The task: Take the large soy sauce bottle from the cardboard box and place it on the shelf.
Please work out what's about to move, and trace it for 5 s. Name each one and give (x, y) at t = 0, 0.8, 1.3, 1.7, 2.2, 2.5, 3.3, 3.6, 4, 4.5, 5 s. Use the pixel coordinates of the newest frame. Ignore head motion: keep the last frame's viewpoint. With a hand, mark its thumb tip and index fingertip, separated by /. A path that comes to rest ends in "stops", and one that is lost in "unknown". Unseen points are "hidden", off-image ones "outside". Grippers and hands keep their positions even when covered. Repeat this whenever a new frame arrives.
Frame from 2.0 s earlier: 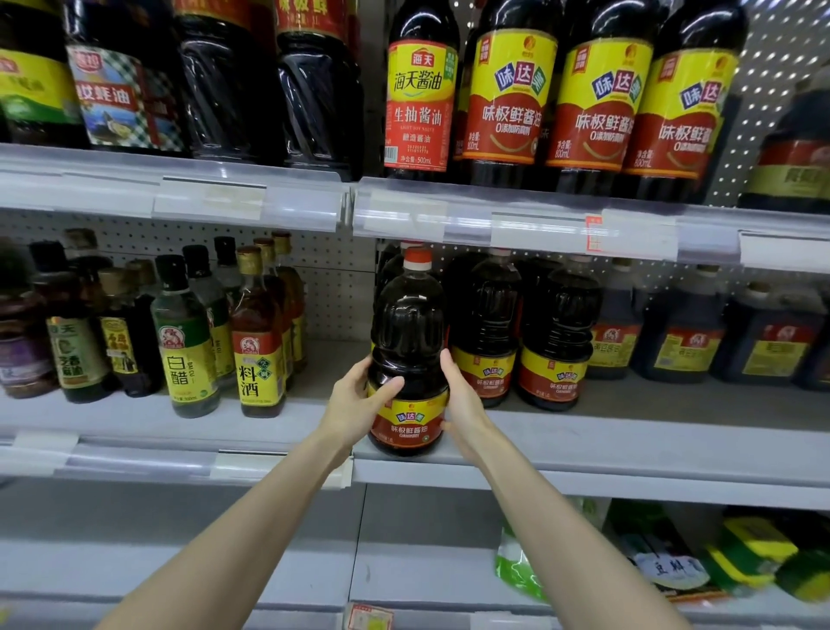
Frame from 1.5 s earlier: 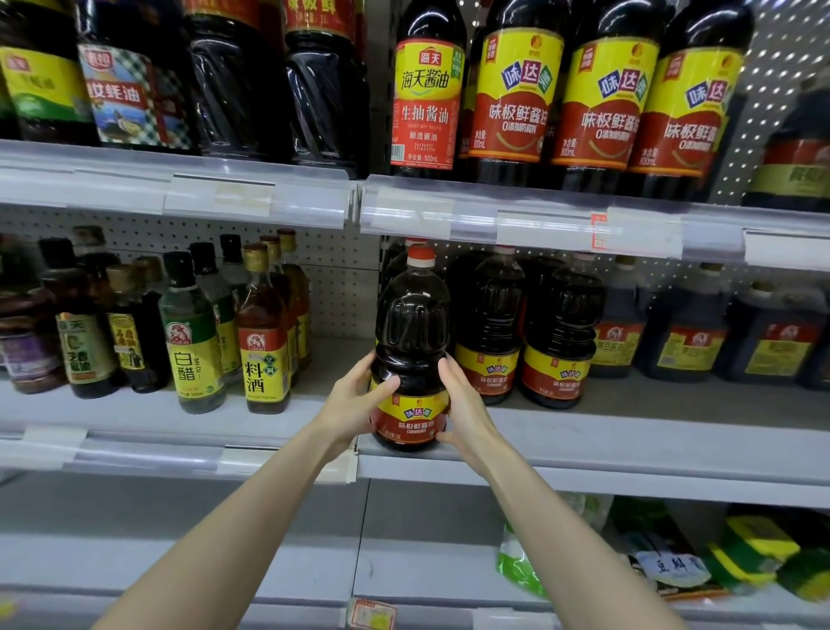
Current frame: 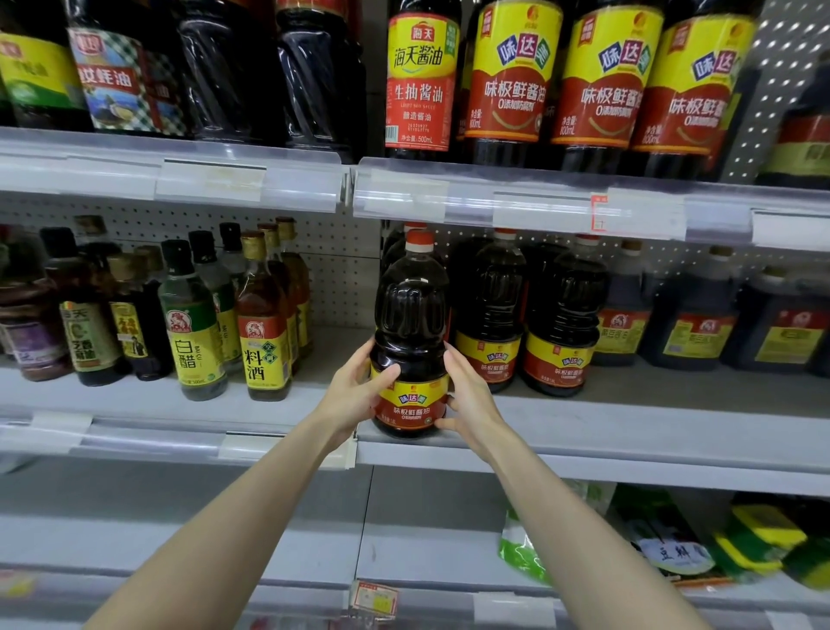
left hand: (401, 366)/(389, 331) (399, 360)/(385, 332) (455, 441)/(420, 416) (503, 608)/(471, 578) outside outside outside outside outside outside outside/(543, 564)
right hand: (444, 349)/(441, 338) (443, 346)/(447, 334) (522, 426)/(518, 411) (564, 602)/(556, 592) outside outside outside outside outside outside (594, 536)/(569, 541)

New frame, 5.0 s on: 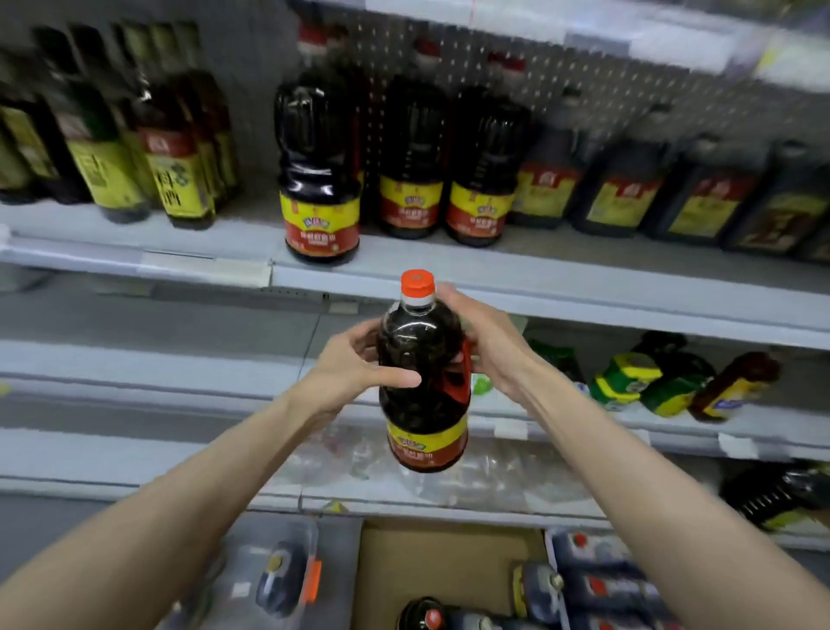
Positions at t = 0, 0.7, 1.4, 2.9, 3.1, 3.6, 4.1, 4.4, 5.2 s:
large red-capped soy sauce bottle: (423, 381) (426, 191) (419, 170) stops
left hand: (418, 390)/(406, 331) (444, 164)/(420, 101) (439, 127)/(407, 98) (405, 174)/(382, 152) (406, 175)/(385, 152) (410, 173)/(388, 151) (407, 173)/(392, 145) stops
right hand: (431, 290)/(422, 306) (451, 81)/(455, 44) (439, 78)/(443, 51) (457, 156)/(468, 156) (459, 157)/(468, 156) (466, 153)/(466, 157) (465, 152)/(457, 165) stops

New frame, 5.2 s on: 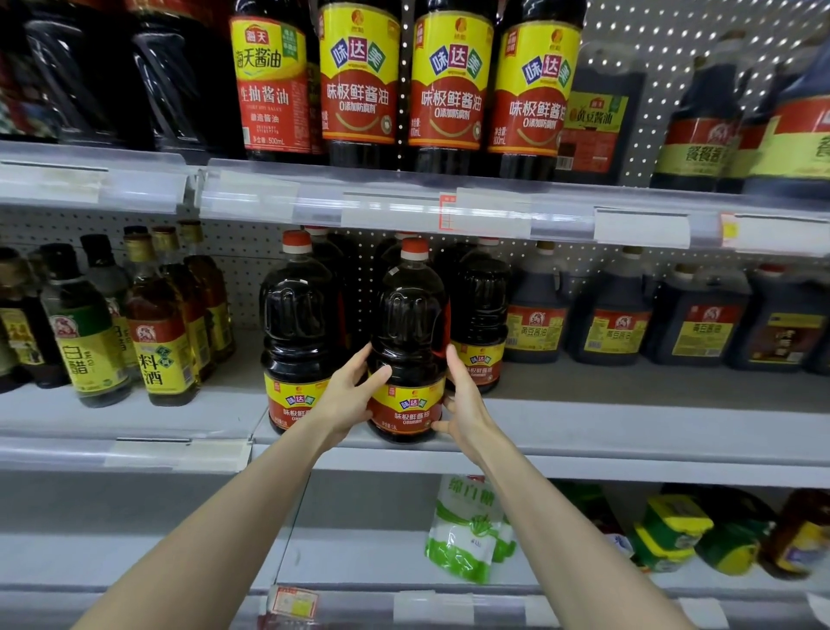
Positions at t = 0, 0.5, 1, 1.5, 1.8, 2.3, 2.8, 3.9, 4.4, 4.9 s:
left hand: (388, 365)/(373, 336) (388, 365)/(373, 338) (389, 366)/(372, 338) (391, 366)/(373, 338) (389, 363)/(372, 336) (417, 424)/(389, 403) outside/(428, 624) outside outside outside
right hand: (447, 344)/(441, 347) (450, 343)/(441, 347) (450, 346)/(438, 352) (450, 345)/(438, 352) (449, 343)/(440, 348) (484, 399)/(483, 388) outside/(508, 617) outside outside outside

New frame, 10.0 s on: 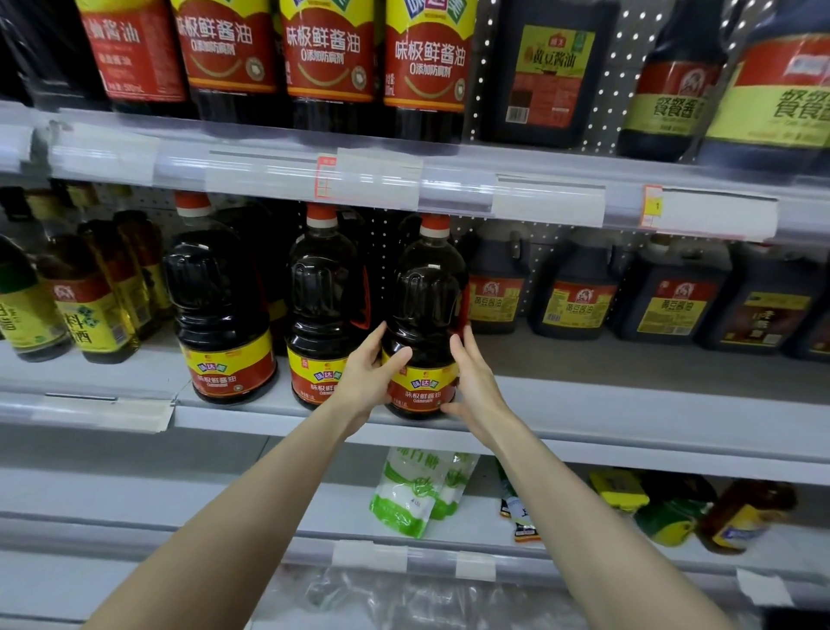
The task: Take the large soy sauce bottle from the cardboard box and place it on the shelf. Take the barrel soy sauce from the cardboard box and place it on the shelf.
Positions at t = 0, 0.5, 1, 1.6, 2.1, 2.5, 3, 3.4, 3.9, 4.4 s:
left hand: (410, 345)/(390, 315) (407, 345)/(391, 315) (406, 347)/(390, 317) (407, 347)/(388, 316) (412, 361)/(384, 335) (480, 358)/(444, 315) (795, 503)/(694, 385) outside/(771, 458) outside/(600, 620) outside
right hand: (450, 332)/(462, 317) (450, 333)/(461, 318) (451, 332)/(462, 318) (454, 332)/(462, 320) (475, 348)/(486, 327) (575, 349)/(576, 317) outside outside outside/(681, 613) outside

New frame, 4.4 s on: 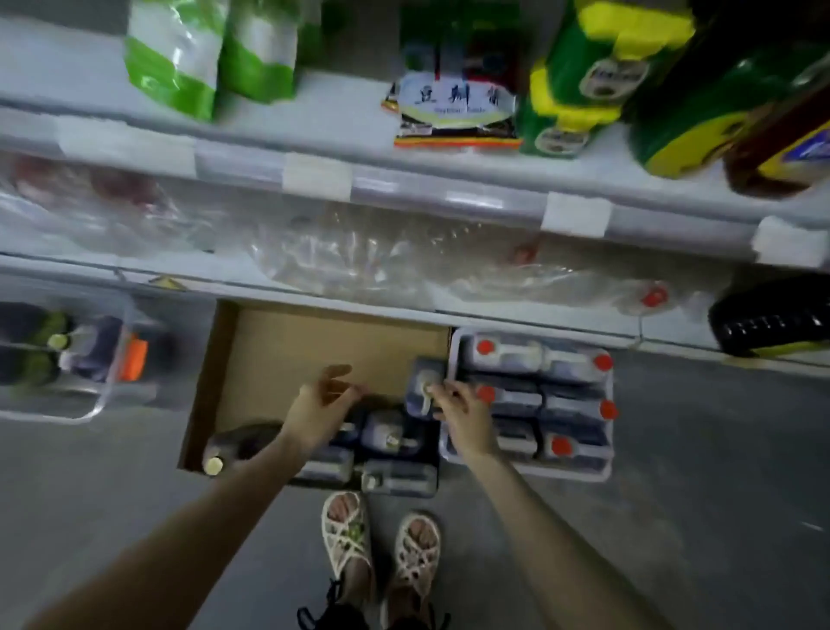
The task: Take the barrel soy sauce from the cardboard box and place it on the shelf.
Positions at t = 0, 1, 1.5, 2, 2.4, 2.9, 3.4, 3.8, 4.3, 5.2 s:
gold-capped soy sauce jug with handle: (425, 388) (421, 385) (420, 379) (515, 401) hidden hidden hidden hidden hidden hidden
left hand: (361, 385)/(352, 372) (372, 395)/(369, 394) (376, 377)/(373, 369) (466, 432)/(386, 245) unknown
right hand: (429, 383)/(429, 387) (427, 376)/(416, 399) (435, 337)/(434, 377) (565, 96)/(682, 242) unknown

